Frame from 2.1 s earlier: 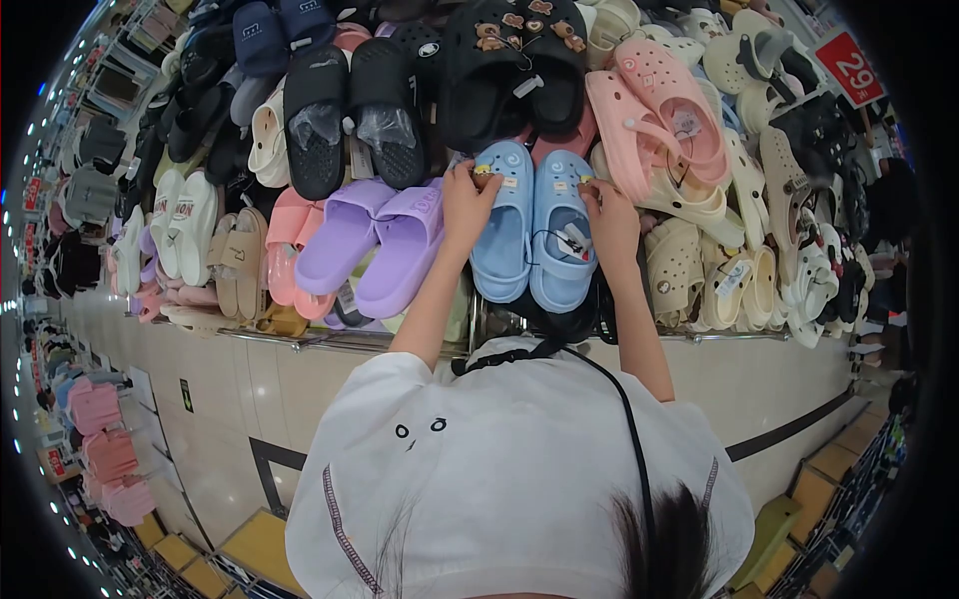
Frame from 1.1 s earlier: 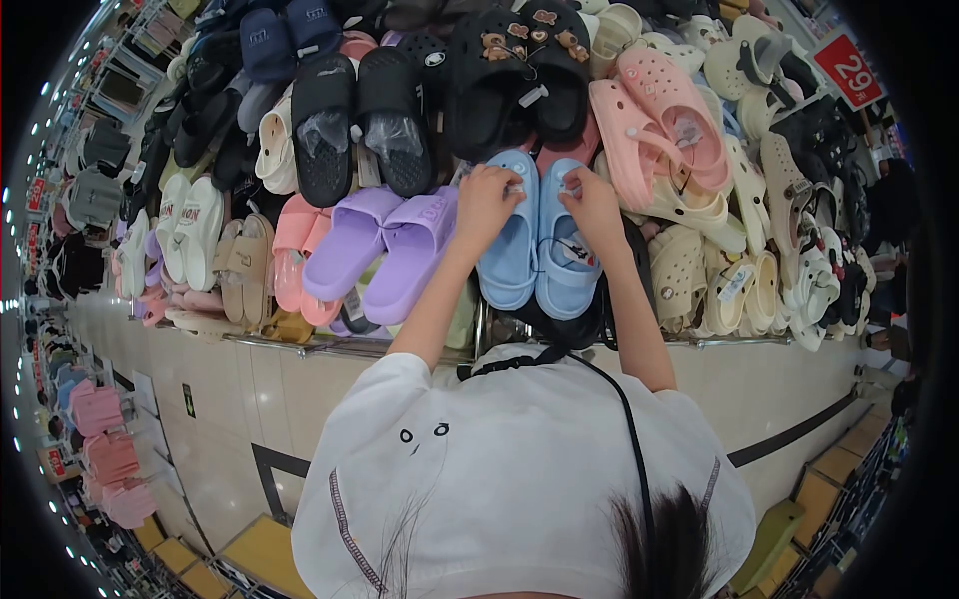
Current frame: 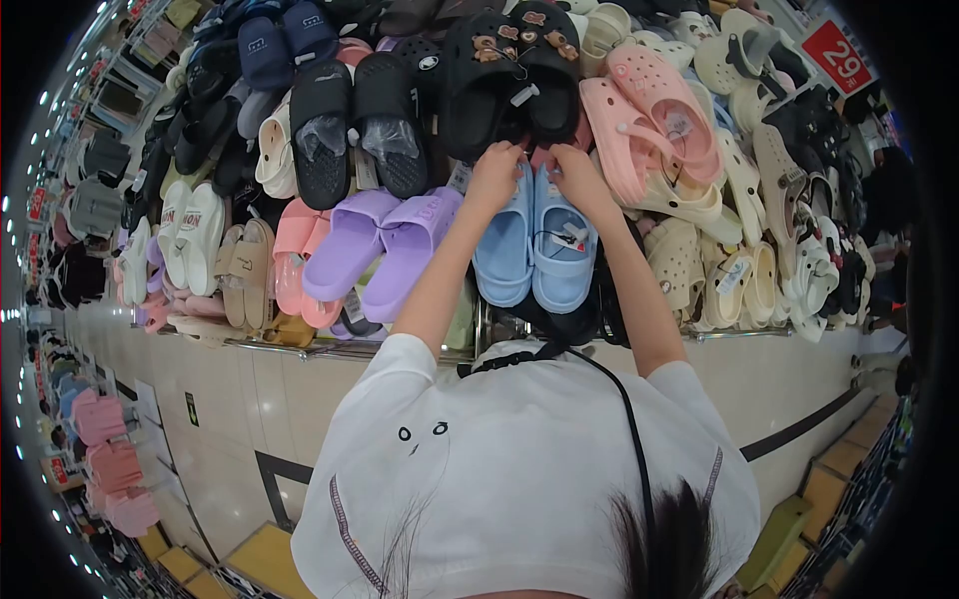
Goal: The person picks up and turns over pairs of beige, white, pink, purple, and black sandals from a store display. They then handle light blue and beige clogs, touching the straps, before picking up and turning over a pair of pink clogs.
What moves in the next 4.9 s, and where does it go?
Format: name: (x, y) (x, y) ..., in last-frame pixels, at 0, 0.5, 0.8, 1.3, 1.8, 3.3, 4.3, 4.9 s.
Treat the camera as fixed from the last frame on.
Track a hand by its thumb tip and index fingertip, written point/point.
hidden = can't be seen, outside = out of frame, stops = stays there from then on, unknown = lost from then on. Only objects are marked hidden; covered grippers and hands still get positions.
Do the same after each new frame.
pair of black clogs with charms: (577, 316) (577, 316) (577, 316) (577, 316) (609, 284) (622, 297) (620, 301) (615, 296)
left hand: (517, 178)/(523, 160) (542, 260)/(537, 230) (548, 284)/(551, 255) (559, 293)/(554, 257) (582, 330)/(588, 311) (638, 305)/(612, 285) (624, 314)/(615, 302) (620, 318)/(627, 313)
right hand: (552, 180)/(553, 167) (568, 266)/(576, 233) (564, 254)/(570, 237) (562, 264)/(572, 235) (626, 310)/(653, 291) (638, 287)/(625, 271) (636, 282)/(640, 266) (614, 244)/(610, 232)

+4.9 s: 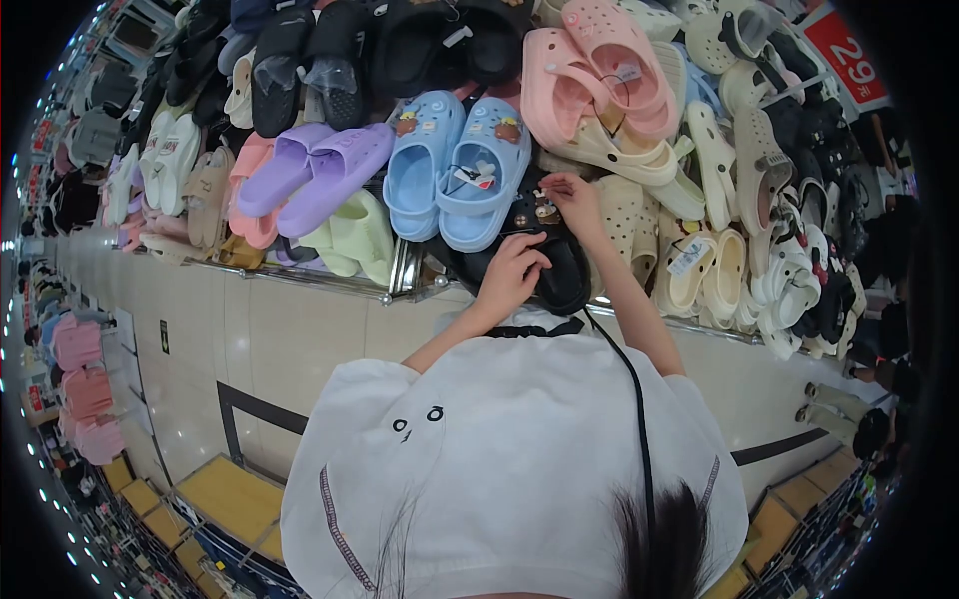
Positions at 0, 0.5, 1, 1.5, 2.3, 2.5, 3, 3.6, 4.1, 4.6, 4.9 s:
pair of light blue clogs: (456, 168) (456, 168) (456, 168) (456, 168) (446, 152) (447, 148) (453, 152) stops
pair of black clogs with charms: (536, 247) (533, 245) (536, 254) (536, 254) (522, 249) (518, 247) (516, 250) (514, 249) stops
left hand: (537, 270)/(544, 265) (534, 267)/(548, 264) (550, 278)/(557, 270) (541, 263)/(545, 251) (468, 210)/(464, 180) (462, 197)/(453, 169) (439, 176)/(423, 147) stops
right hand: (548, 196)/(545, 183) (553, 211)/(556, 198) (537, 203)/(539, 189) (523, 198)/(531, 187) (517, 189)/(533, 184) (525, 195)/(527, 181) (526, 201)/(529, 188) (527, 231)/(531, 212) (525, 224)/(539, 214) (526, 223)/(539, 213) (532, 211)/(545, 193)

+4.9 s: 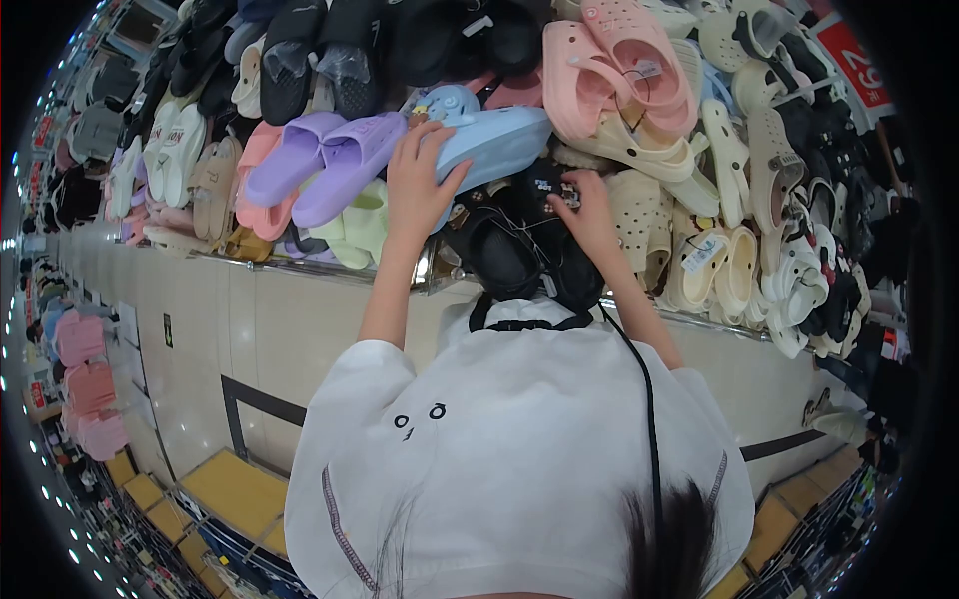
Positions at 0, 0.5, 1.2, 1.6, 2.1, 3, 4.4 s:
pair of light blue clogs: (477, 142) (474, 144) (478, 146) (473, 151) (475, 151) (481, 160) (480, 176)
pair of black clogs with charms: (527, 237) (532, 232) (532, 237) (533, 234) (524, 226) (550, 236) (557, 245)
left hand: (466, 164)/(450, 133) (468, 174)/(453, 142) (468, 177)/(452, 145) (471, 201)/(465, 168) (471, 208)/(465, 174) (475, 225)/(479, 188) (595, 296)/(604, 270)
right hand: (550, 204)/(564, 186) (572, 231)/(580, 201) (592, 274)/(593, 272) (563, 284)/(587, 248) (487, 309)/(484, 257) (567, 292)/(607, 265) (593, 313)/(608, 299)

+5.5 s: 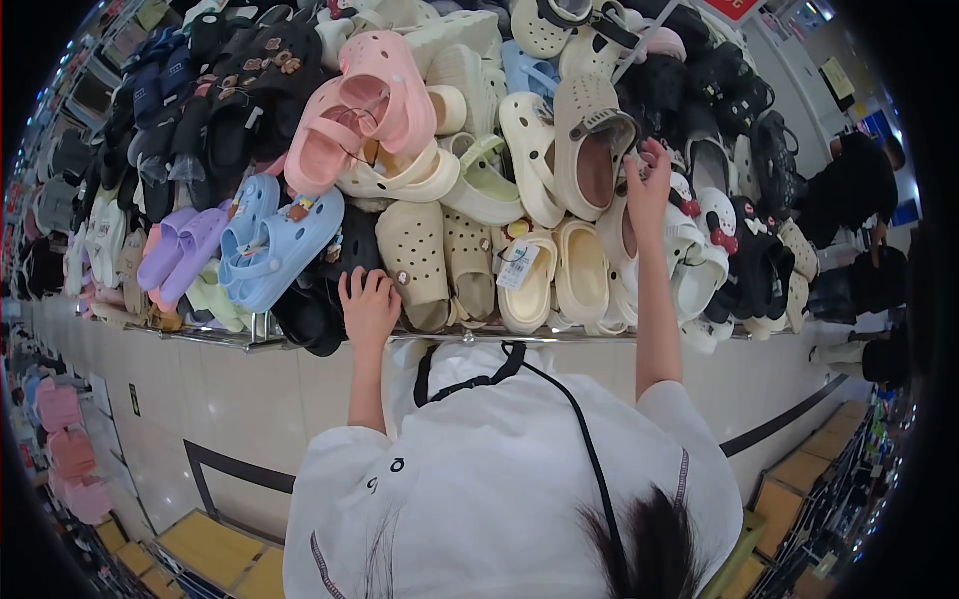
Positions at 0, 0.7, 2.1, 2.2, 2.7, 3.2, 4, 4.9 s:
pair of beige clogs with brown straps: (595, 150) (595, 157) (675, 199) (683, 200) (685, 230) (688, 246) (601, 259) (587, 261)
left hand: (391, 293)/(386, 285) (391, 291)/(385, 285) (488, 286)/(486, 272) (515, 282)/(521, 269) (563, 262)/(596, 270) (565, 258)/(580, 254) (580, 313)/(575, 290) (591, 317)/(592, 282)
right hand: (629, 160)/(647, 144) (634, 152)/(640, 155) (685, 175)/(666, 149) (697, 173)/(671, 142) (716, 213)/(693, 188) (703, 240)/(685, 211) (638, 259)/(649, 240) (605, 302)/(632, 277)

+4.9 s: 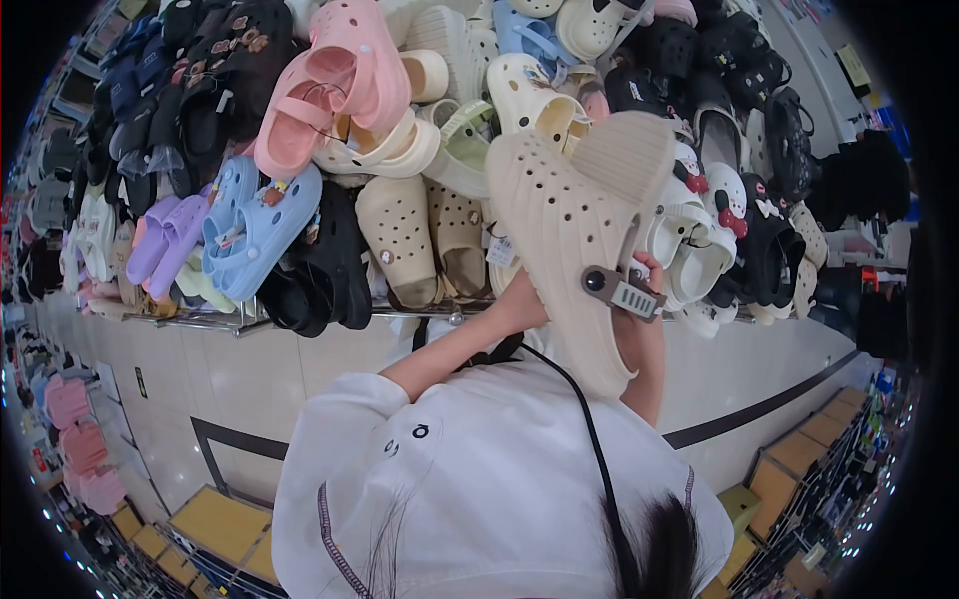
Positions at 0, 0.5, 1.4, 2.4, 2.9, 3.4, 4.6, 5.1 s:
pair of beige clogs with brown straps: (581, 240) (660, 150) (592, 115) (596, 119) stops
pair of pink clogs: (333, 87) (333, 87) (333, 87) (337, 82) (337, 78) (332, 76) (292, 69) (283, 81)
left hand: (582, 304)/(584, 265) (641, 197)/(620, 142) (588, 168)/(547, 104) (311, 142)/(273, 117) (317, 104)/(306, 79) (314, 85)/(295, 71) (223, 122)/(241, 91) (224, 150)/(235, 115)
right hand: (600, 285)/(630, 258) (658, 179)/(663, 164) (606, 147)/(621, 126) (612, 145)/(636, 126) stops

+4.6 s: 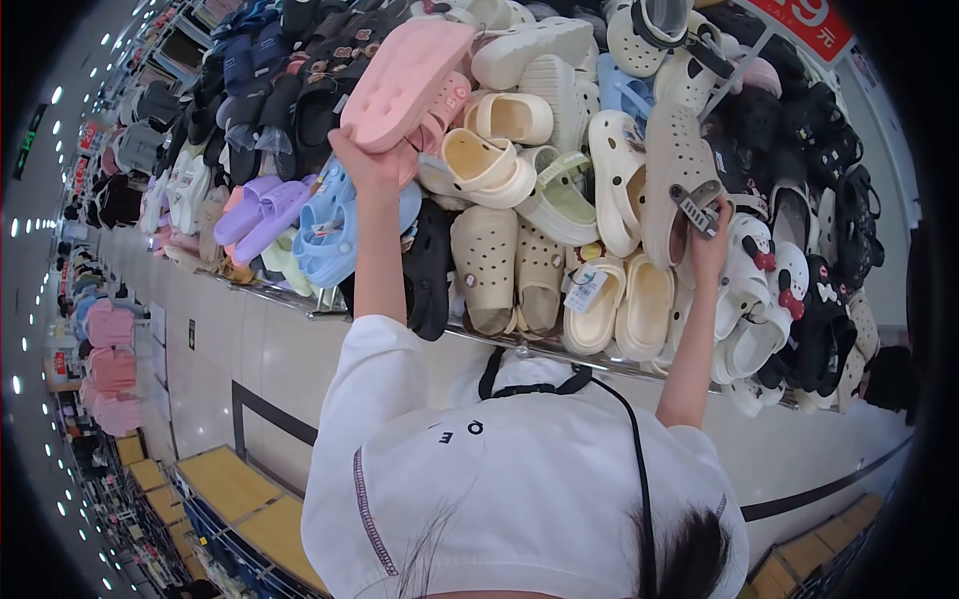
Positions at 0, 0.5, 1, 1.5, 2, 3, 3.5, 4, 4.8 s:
pair of pink clogs: (412, 90) (401, 99) (405, 99) (443, 110) (472, 114) (488, 85) (550, 107) (547, 126) (451, 135)
left hand: (345, 124)/(362, 99) (340, 149)/(353, 120) (357, 157)/(381, 134) (476, 171)/(446, 133) (394, 133)/(367, 122) (479, 159)/(474, 123) (523, 178)/(514, 143) (516, 175)/(498, 145) (346, 197)/(374, 175)
right hand: (693, 216)/(716, 198) (696, 218)/(716, 197) (676, 213)/(695, 172) (443, 144)/(470, 117) (499, 125)/(527, 125) (504, 127)/(506, 120) (505, 131)/(488, 118) (517, 137)/(501, 117) (589, 160)/(553, 142)

